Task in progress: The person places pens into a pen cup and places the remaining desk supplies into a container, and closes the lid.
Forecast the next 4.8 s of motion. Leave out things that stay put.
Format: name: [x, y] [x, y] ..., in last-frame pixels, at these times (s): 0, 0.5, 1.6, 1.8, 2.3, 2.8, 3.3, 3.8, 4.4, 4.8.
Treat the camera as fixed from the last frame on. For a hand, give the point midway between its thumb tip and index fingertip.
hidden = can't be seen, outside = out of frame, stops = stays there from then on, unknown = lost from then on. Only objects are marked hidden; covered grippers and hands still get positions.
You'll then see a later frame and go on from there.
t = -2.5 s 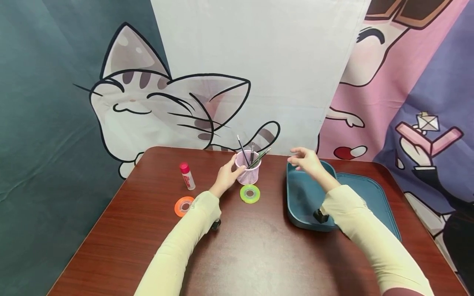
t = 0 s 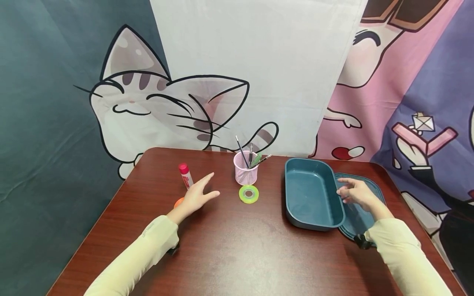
orange tape roll: [179, 203] [179, 203] [185, 207] [185, 207] [189, 205] [204, 200] [224, 197] [248, 196] [279, 194] [290, 189]
left hand: [216, 183] [198, 198] [183, 209] [183, 208] [187, 206] [203, 201] [225, 198] [250, 198] [279, 194] [290, 190]

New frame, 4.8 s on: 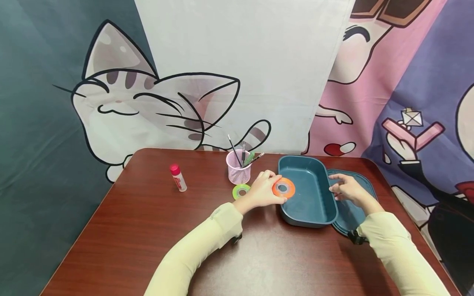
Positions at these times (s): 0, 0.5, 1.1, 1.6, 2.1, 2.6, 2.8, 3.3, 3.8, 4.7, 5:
orange tape roll: [283, 188] [293, 188] [299, 194] [299, 197] stops
left hand: [284, 189] [295, 190] [300, 195] [299, 198] [300, 189] [276, 181] [267, 182] [249, 188] [243, 195] stops

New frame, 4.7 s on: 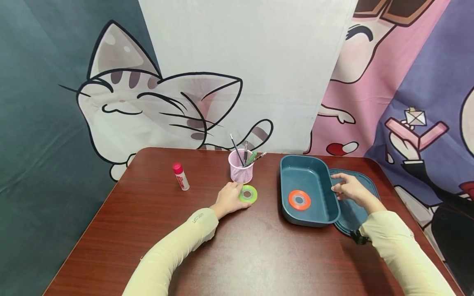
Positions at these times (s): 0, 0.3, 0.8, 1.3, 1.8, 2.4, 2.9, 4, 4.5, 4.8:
green tape roll: [247, 194] [248, 195] [253, 194] [264, 188] [284, 182] [292, 178] [295, 176] [295, 180] stops
left hand: [246, 196] [247, 196] [252, 194] [264, 190] [283, 184] [292, 178] [294, 176] [294, 180] [296, 174] [300, 170]

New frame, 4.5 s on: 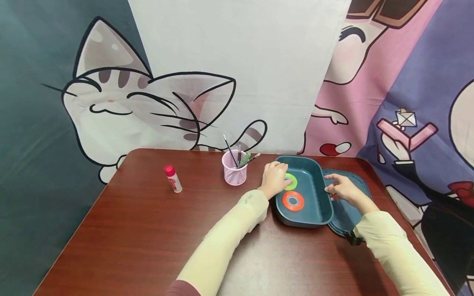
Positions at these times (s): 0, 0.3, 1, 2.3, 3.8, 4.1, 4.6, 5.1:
glue stick with red cap: [173, 179] [173, 179] [173, 179] [172, 177] [195, 170] [213, 167] [247, 169] [280, 174]
left hand: [290, 174] [294, 171] [247, 164] [169, 168] [191, 163] [210, 160] [247, 159] [282, 164]

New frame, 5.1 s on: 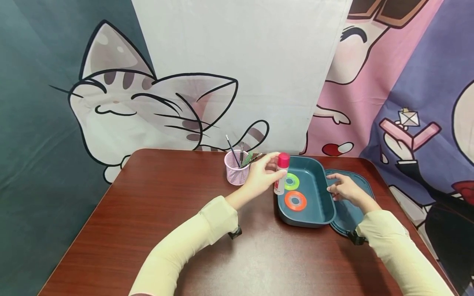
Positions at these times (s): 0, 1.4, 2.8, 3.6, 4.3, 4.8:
glue stick with red cap: [281, 173] [304, 202] [306, 217] stops
left hand: [284, 164] [315, 195] [315, 212] [308, 195] [283, 178] [279, 179]
right hand: [328, 184] [328, 184] [328, 184] [334, 183] [361, 191] [377, 198]

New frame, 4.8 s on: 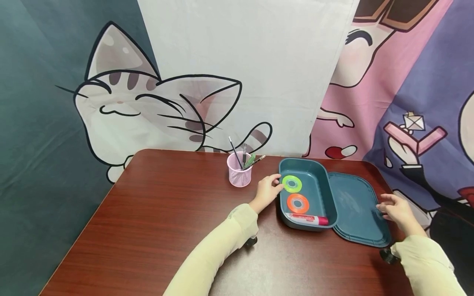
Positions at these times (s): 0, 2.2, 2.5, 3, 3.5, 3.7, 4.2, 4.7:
teal hinged container lid: [357, 208] [360, 206] [365, 203] [370, 193] [370, 187] [367, 184] [360, 182] [352, 179]
right hand: [381, 202] [391, 210] [396, 204] [405, 193] [404, 182] [401, 178] [389, 170] [373, 167]

